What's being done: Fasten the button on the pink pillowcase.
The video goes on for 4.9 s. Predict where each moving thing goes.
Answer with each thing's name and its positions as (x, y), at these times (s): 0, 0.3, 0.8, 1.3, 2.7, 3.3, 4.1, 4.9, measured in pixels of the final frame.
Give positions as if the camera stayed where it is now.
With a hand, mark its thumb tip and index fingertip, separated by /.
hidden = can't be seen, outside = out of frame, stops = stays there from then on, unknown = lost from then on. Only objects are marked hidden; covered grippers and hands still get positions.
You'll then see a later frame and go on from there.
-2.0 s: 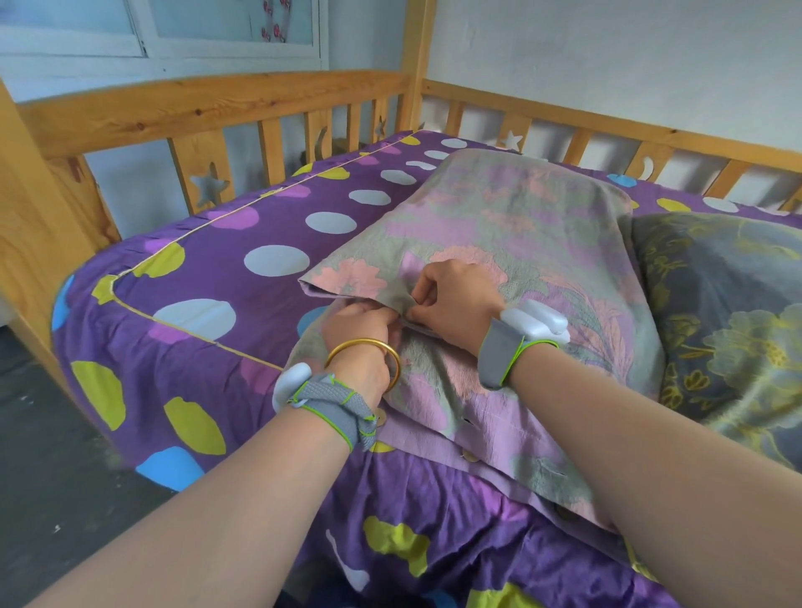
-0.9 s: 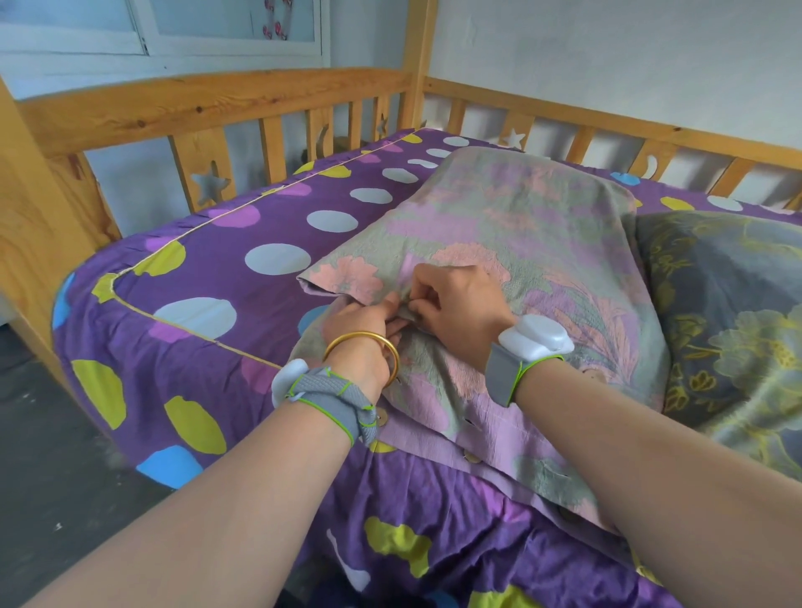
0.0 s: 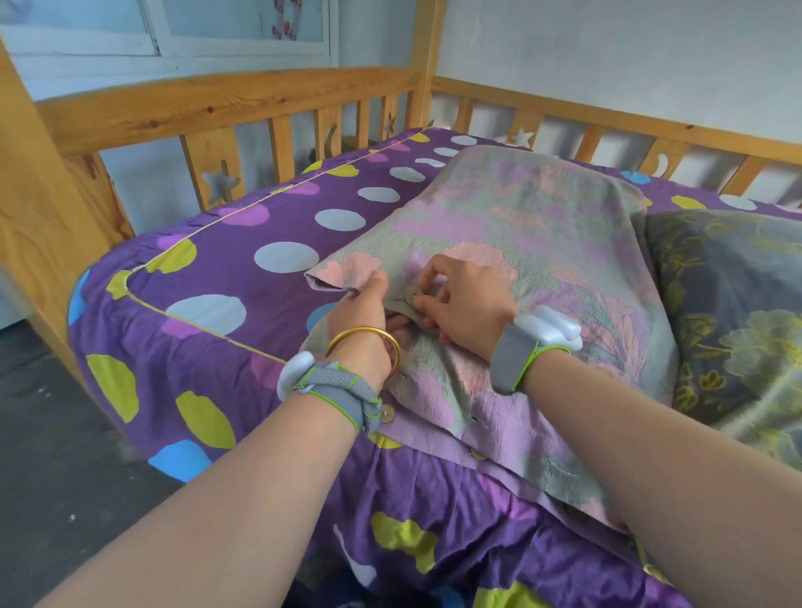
pink and grey floral pillowcase: (474, 404) (474, 404) (474, 404) (375, 396) (365, 358) (379, 356) (378, 354) (386, 357)
left hand: (381, 275)/(392, 286) (337, 266)/(342, 277) (342, 289)/(352, 299) (335, 379)/(330, 372) (388, 382)/(393, 379) (381, 376)/(377, 373) (384, 370)/(383, 374) (375, 385)/(375, 373)
right hand: (416, 298)/(423, 290) (423, 319)/(413, 284) (406, 337)/(398, 316) (396, 421)/(387, 371) (401, 353)/(391, 358) (404, 352)/(402, 376) (392, 366)/(394, 360) (382, 366)/(389, 367)

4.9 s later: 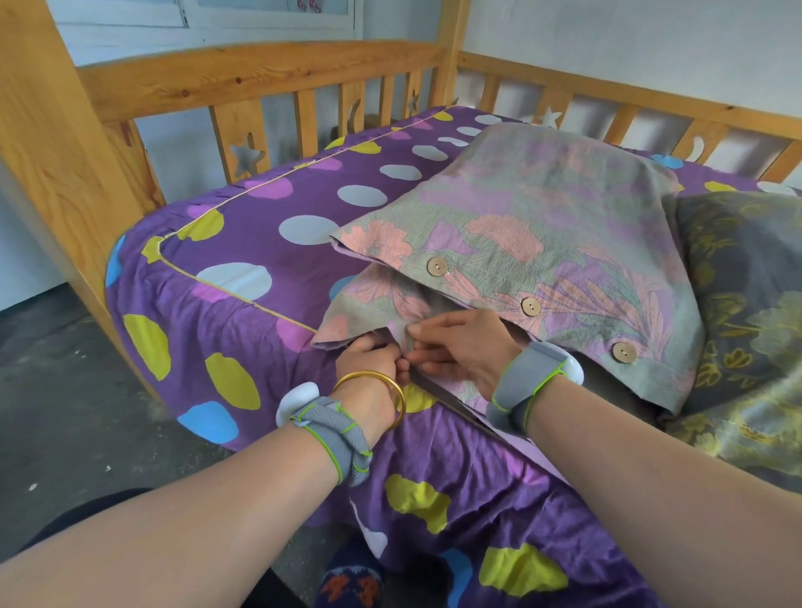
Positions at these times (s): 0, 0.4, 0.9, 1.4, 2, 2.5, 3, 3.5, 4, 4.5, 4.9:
pink and grey floral pillowcase: (420, 303) (408, 298) (414, 304) (433, 314) (470, 348) (461, 343) stops
left hand: (396, 352)/(397, 340) (425, 310)/(419, 344) (405, 330)/(392, 343) (324, 303)/(317, 298) (469, 374)/(474, 379) (471, 396)/(468, 404) (471, 397)/(480, 399) (491, 400)/(495, 402) (492, 400)/(489, 398) (483, 400)/(486, 394) (483, 400)/(487, 393)
right hand: (405, 332)/(411, 333) (415, 324)/(426, 314) (418, 334)/(427, 335) (411, 349)/(410, 357) (512, 383)/(503, 377) (473, 418)/(491, 377) (486, 404)/(487, 385) (496, 384)/(495, 390) (498, 385)/(495, 390) (492, 363)/(498, 393) (502, 386)/(503, 396)

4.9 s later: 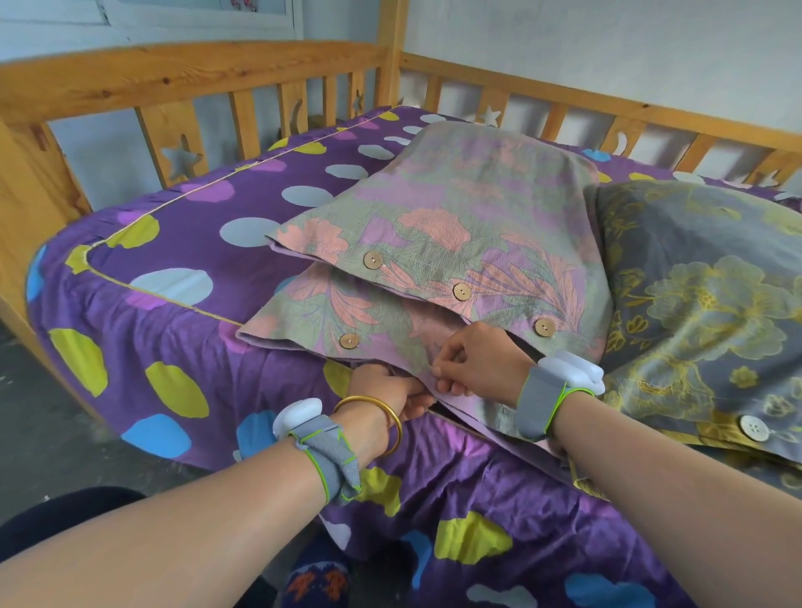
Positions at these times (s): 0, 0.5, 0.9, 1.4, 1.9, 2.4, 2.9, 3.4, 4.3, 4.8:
pink and grey floral pillowcase: (405, 327) (404, 326) (405, 325) (405, 326) (417, 335) (445, 343) (455, 343) (461, 345) stops
left hand: (425, 383)/(427, 376) (429, 361)/(431, 370) (426, 363)/(416, 368) (421, 370)/(410, 368) (450, 374)/(445, 381) (482, 401)/(491, 401) (508, 413)/(514, 406) (524, 429)/(526, 422) (510, 424)/(520, 413) (533, 408)/(533, 413)
right hand: (441, 368)/(442, 377) (437, 370)/(438, 369) (435, 372)/(436, 370) (430, 364)/(433, 375) (482, 369)/(485, 376) (535, 404)/(531, 396) (528, 407)/(511, 399) (537, 407)/(524, 408) (524, 415)/(532, 422) (530, 409)/(538, 404)

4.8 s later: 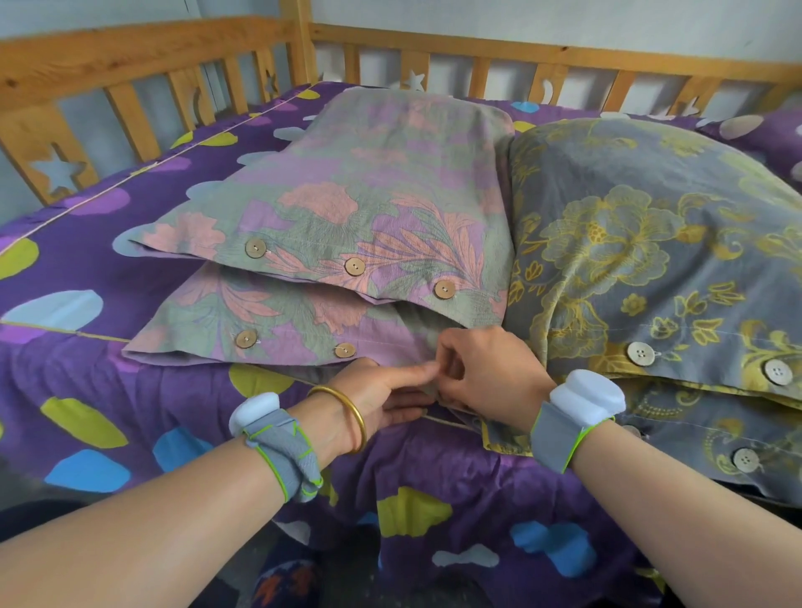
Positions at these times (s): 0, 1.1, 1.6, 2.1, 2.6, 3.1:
pink and grey floral pillowcase: (338, 322) (337, 326) (337, 327) (317, 326) stops
left hand: (439, 374)/(442, 379) (453, 395)/(460, 395) (480, 396)/(488, 437) (500, 359)/(502, 368) (525, 379)/(512, 381) (522, 346)/(496, 356)
right hand: (438, 375)/(445, 369) (479, 386)/(482, 377) (491, 413)/(474, 383) (630, 355)/(605, 337) (647, 383)/(609, 334) (687, 363)/(654, 353)

